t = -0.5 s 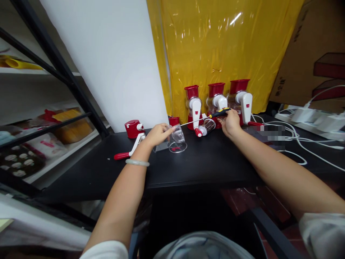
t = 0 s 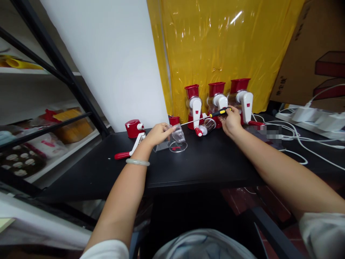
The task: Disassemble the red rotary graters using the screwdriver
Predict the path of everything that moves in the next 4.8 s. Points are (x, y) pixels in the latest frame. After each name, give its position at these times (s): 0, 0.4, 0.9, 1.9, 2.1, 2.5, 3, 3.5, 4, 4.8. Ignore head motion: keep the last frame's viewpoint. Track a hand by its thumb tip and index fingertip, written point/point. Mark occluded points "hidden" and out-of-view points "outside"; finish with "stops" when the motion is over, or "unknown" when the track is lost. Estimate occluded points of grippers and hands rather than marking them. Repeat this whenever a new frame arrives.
left hand: (176, 128)/(170, 140) (176, 128)/(170, 140) (176, 128)/(170, 140) (175, 126)/(170, 140) (175, 126)/(169, 140) (173, 124)/(169, 140) (173, 124)/(169, 140) (175, 127)/(169, 140) (171, 129)/(161, 139) (165, 128)/(163, 130)

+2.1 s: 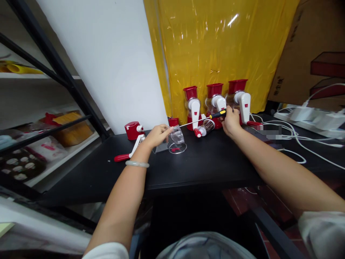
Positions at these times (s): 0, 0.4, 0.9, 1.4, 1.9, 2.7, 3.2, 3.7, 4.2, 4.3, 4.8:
left hand: (173, 128)/(169, 142) (172, 126)/(169, 141) (172, 126)/(168, 142) (174, 129)/(169, 142) (170, 130)/(161, 141) (164, 130)/(163, 132) (165, 130)/(159, 137) stops
right hand: (227, 103)/(228, 108) (228, 108)/(226, 106) (225, 110)/(227, 107) (222, 114)/(227, 107) (218, 105)/(222, 110) (223, 108)/(225, 113) (228, 109)/(223, 111) (222, 107)/(224, 111) (224, 110)/(224, 109) (226, 107)/(223, 109) (219, 110)/(223, 110)

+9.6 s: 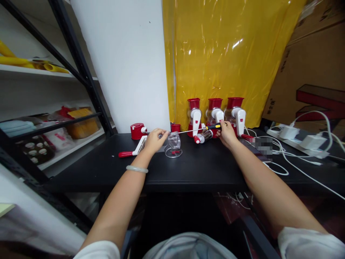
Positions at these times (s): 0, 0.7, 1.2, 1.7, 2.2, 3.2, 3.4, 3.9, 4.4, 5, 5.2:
right hand: (220, 119)/(221, 124) (220, 122)/(219, 124) (221, 120)/(220, 125) (222, 125)/(219, 126) (218, 124)/(219, 126) (222, 124)/(224, 124) (223, 119)/(222, 123) (221, 125)/(221, 121) (222, 121)/(220, 121) (221, 127)/(221, 125) (220, 129)/(220, 125)

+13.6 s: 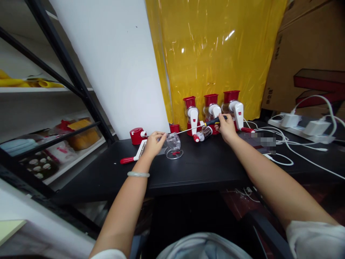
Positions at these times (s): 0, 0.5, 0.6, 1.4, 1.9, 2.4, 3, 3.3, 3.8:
black and yellow screwdriver: (203, 125) (203, 127) (204, 126) (205, 127) (201, 130) (197, 133) (188, 145) (186, 149) (192, 151)
clear plastic grater housing: (171, 143) (171, 144) (172, 144) (172, 145) (172, 144) (172, 144) (171, 145) (170, 146) (168, 135)
left hand: (167, 135)/(167, 140) (166, 135)/(167, 140) (166, 135)/(167, 140) (166, 135)/(167, 140) (166, 135)/(165, 146) (166, 135)/(165, 145) (163, 134)/(163, 138) (158, 132)/(159, 141) (145, 128)/(149, 130)

